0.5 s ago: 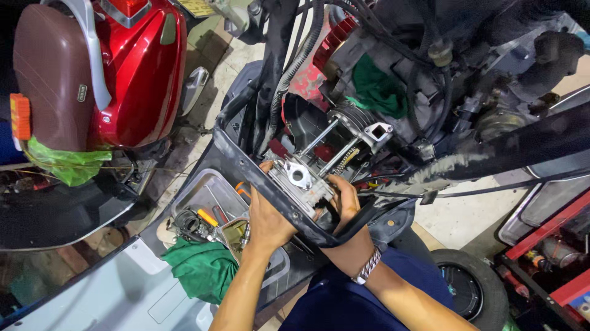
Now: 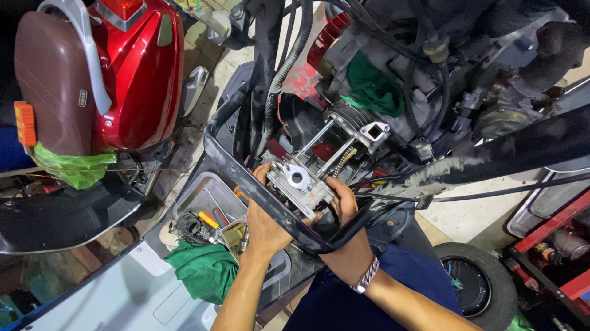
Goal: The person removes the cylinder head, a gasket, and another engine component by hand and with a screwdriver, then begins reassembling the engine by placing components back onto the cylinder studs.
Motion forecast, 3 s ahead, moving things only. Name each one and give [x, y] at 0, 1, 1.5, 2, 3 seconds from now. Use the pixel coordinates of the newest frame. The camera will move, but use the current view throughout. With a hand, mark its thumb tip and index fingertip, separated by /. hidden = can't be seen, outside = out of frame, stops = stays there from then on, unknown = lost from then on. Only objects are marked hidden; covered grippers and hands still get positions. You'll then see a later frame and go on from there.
left hand: [319, 219]/[266, 165] [321, 213]/[269, 161] [316, 213]/[272, 158] [315, 208]/[263, 156] [316, 202]/[265, 154]
right hand: [299, 231]/[330, 177] [302, 225]/[336, 174] [310, 225]/[332, 181] [317, 240]/[331, 185] [336, 235]/[332, 212]

